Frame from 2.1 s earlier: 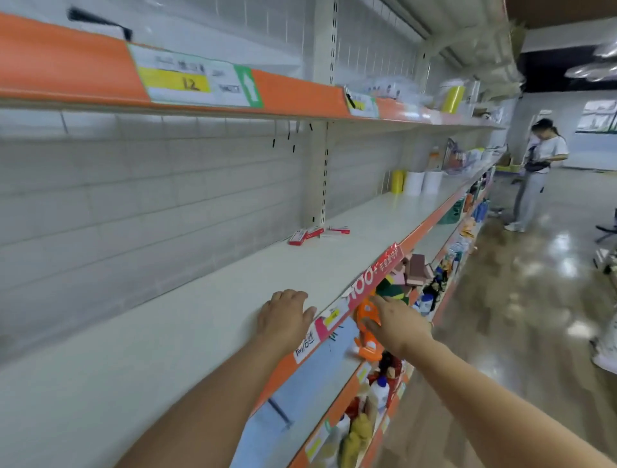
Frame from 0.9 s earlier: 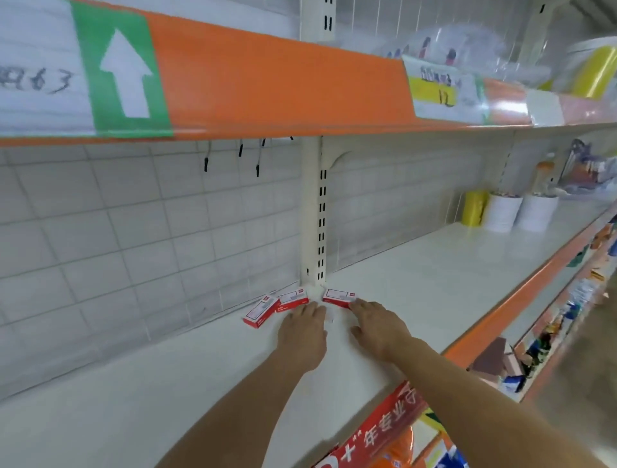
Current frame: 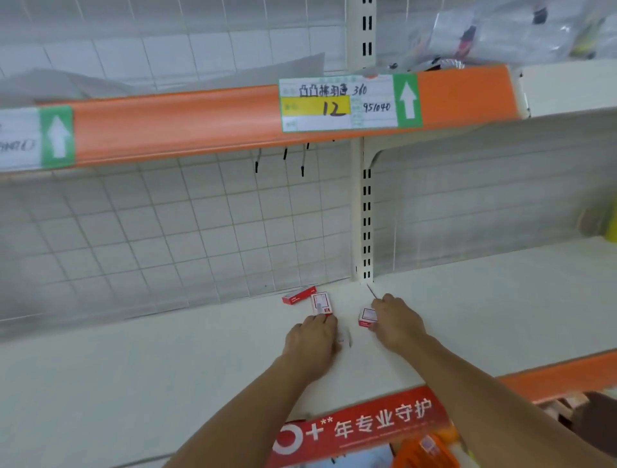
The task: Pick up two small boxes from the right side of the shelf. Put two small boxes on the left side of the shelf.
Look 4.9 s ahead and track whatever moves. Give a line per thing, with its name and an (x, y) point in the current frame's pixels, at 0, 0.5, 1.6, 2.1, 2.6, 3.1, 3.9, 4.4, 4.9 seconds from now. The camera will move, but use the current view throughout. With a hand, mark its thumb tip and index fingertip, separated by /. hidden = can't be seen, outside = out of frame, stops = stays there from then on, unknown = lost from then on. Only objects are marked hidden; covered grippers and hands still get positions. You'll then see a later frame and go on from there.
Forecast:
small white box: (343, 338) (264, 346) outside hidden outside outside outside outside outside
small red and white box: (368, 317) (282, 333) outside outside outside outside outside outside outside
left hand: (333, 336)/(330, 321) (254, 349)/(257, 330) outside unknown
right hand: (369, 319)/(373, 304) (286, 337)/(283, 316) outside outside outside outside outside outside outside

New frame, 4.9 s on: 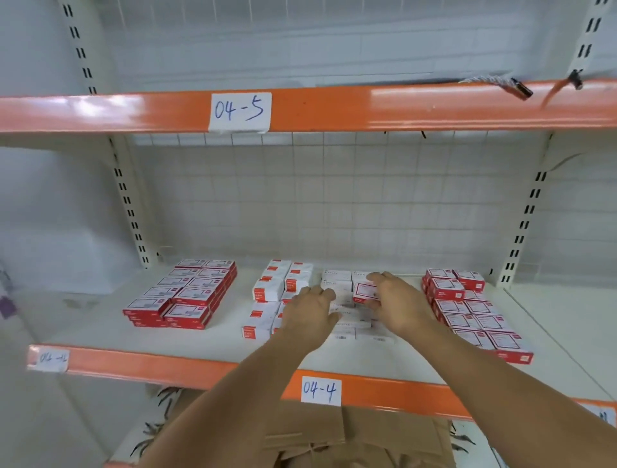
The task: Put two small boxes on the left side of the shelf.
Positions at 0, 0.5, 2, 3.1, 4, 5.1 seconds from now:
small white box: (347, 315) (355, 315) (355, 315) (355, 315) (375, 298) (367, 297)
small red and white box: (365, 292) (258, 298) hidden (146, 307) stops
left hand: (338, 305)/(333, 289) (227, 304)/(226, 288) (152, 297)/(155, 283) (294, 308)/(302, 291) (347, 306)/(362, 267) (343, 296)/(341, 281)
right hand: (367, 296)/(367, 276) (255, 302)/(262, 279) (230, 302)/(237, 297) (375, 318)/(369, 300) (392, 292)/(379, 293) (384, 304)/(377, 287)

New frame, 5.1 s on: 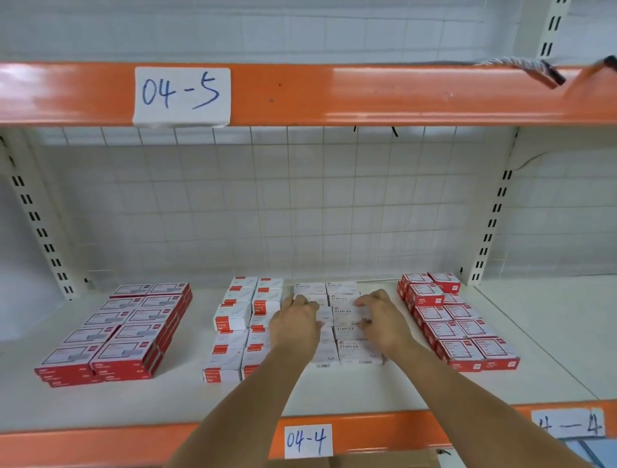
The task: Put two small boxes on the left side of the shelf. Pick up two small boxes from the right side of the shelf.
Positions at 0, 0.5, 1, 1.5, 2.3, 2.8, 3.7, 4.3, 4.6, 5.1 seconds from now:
small white box: (348, 314) (362, 330) (362, 330) hidden hidden hidden hidden hidden hidden hidden
left hand: (321, 314)/(317, 297) (350, 314)/(341, 302) (544, 377)/(521, 354) outside outside outside outside outside outside outside
right hand: (365, 318)/(355, 300) (373, 320)/(378, 294) (599, 398)/(607, 373) outside outside outside outside outside outside outside

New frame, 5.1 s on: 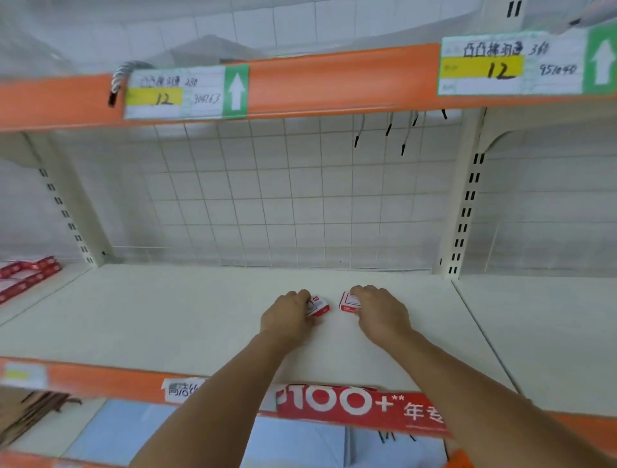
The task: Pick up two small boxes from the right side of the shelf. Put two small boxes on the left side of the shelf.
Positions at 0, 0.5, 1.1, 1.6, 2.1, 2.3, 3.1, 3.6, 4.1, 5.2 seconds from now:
small red and white box: (317, 307) (153, 348) outside outside outside outside outside outside outside outside
small red and white box: (350, 302) (211, 327) outside outside outside outside outside outside outside outside
left hand: (318, 313)/(308, 296) (143, 359)/(137, 344) outside outside outside outside outside outside outside outside
right hand: (361, 307)/(352, 288) (227, 331)/(213, 315) outside outside outside outside outside outside outside outside

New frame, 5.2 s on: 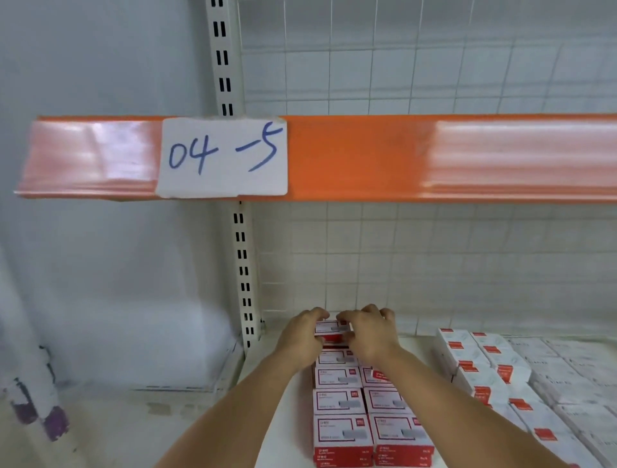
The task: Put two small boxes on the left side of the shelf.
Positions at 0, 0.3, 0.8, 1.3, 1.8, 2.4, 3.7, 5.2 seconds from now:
small red and white box: (342, 433) (342, 433) (342, 433) (342, 433) (342, 433) (354, 430) (347, 370) (341, 362)
small red and white box: (378, 372) (378, 372) (393, 365) (380, 332) (367, 333) (374, 336) stops
small red and white box: (401, 432) (401, 432) (401, 432) (401, 432) (401, 432) (391, 429) (388, 369) (382, 355)
small red and white box: (338, 400) (338, 400) (338, 400) (338, 400) (338, 400) (338, 400) (338, 400) (353, 407)
left hand: (318, 337)/(328, 312) (326, 335)/(328, 308) (365, 348)/(372, 329) (328, 325)/(325, 310) (330, 329)/(325, 311) (358, 400)/(342, 381) (343, 375)/(340, 340) (354, 415)/(346, 376)
right hand: (348, 328)/(337, 312) (357, 323)/(348, 307) (398, 380)/(399, 344) (398, 338)/(386, 315) (378, 337)/(372, 314) (403, 394)/(392, 374) (397, 379)/(389, 343) (395, 419)/(385, 375)

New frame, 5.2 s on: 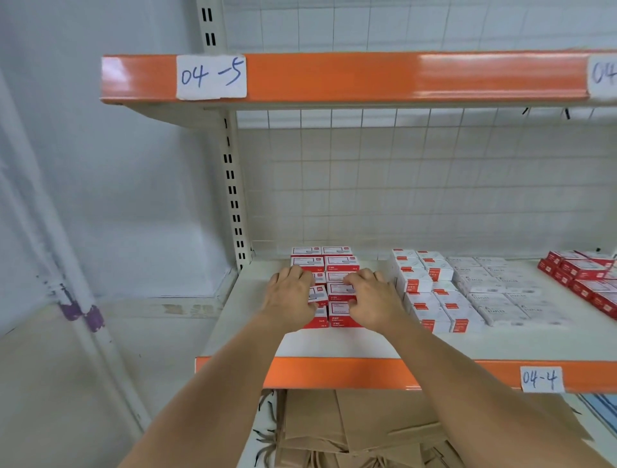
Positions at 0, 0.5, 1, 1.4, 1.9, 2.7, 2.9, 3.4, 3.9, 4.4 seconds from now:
small red and white box: (317, 293) (321, 271) (318, 272) (310, 270) stops
small red and white box: (340, 290) (348, 278) (342, 272) stops
small red and white box: (317, 317) (317, 317) (317, 317) (317, 311) (318, 314) (323, 290) (312, 290) (312, 290) hidden hidden
small red and white box: (341, 315) (341, 315) (341, 315) (340, 311) (347, 312) (342, 290) (348, 290) (348, 290) hidden hidden
small red and white box: hidden hidden hidden hidden hidden (322, 322) (319, 319) (327, 316) (325, 285) (318, 282)
small red and white box: hidden hidden hidden hidden hidden (340, 318) (337, 317) (351, 321) (347, 285) (345, 280)
left hand: (317, 297)/(313, 275) (312, 270)/(320, 248) (315, 274)/(320, 256) (324, 306)/(312, 295) (319, 317)/(314, 293) (323, 297)/(316, 292) (326, 317)/(315, 304) (320, 324)/(325, 302) (319, 284)/(328, 265) (304, 257)/(304, 257)
right hand: (346, 298)/(343, 273) (356, 284)/(351, 261) (350, 275)/(347, 253) (345, 293)/(346, 284) (349, 317)/(347, 295) (345, 294)/(348, 288) (347, 322)/(349, 322) (358, 327)/(348, 303) (358, 290)/(345, 270) (335, 281)/(355, 256)

